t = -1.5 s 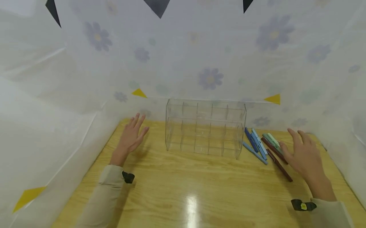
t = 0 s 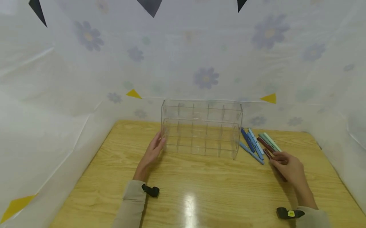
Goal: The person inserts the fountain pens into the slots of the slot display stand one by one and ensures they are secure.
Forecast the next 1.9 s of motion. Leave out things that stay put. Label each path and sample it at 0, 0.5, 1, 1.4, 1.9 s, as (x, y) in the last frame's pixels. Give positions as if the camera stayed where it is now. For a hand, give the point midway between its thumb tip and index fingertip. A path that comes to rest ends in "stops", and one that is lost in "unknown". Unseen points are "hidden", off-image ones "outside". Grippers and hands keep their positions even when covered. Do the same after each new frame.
dark red fountain pen: (274, 163) (275, 165) (275, 161) (270, 157) (263, 147)
right hand: (273, 157) (274, 158) (275, 152) (275, 146) (272, 138)

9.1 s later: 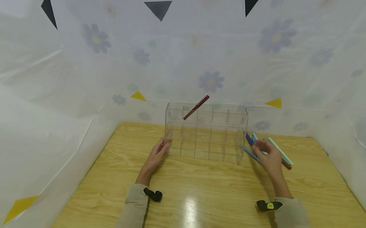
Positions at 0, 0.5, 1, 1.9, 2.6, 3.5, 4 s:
light blue fountain pen: (255, 158) (255, 158) (253, 156) (260, 147) (261, 141) (256, 130) (251, 120)
right hand: (255, 145) (253, 150) (253, 153) (262, 144) (261, 137) (261, 117) (259, 108)

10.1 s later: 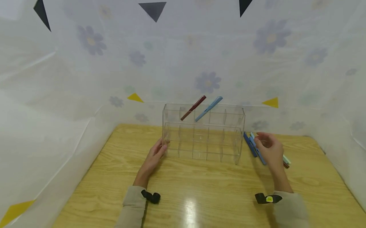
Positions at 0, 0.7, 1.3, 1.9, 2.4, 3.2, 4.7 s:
dark blue fountain pen: (250, 144) (250, 144) (250, 150) (258, 131) (263, 130) (260, 127) (241, 96)
right hand: (258, 136) (254, 147) (252, 152) (257, 141) (256, 135) (260, 123) (249, 86)

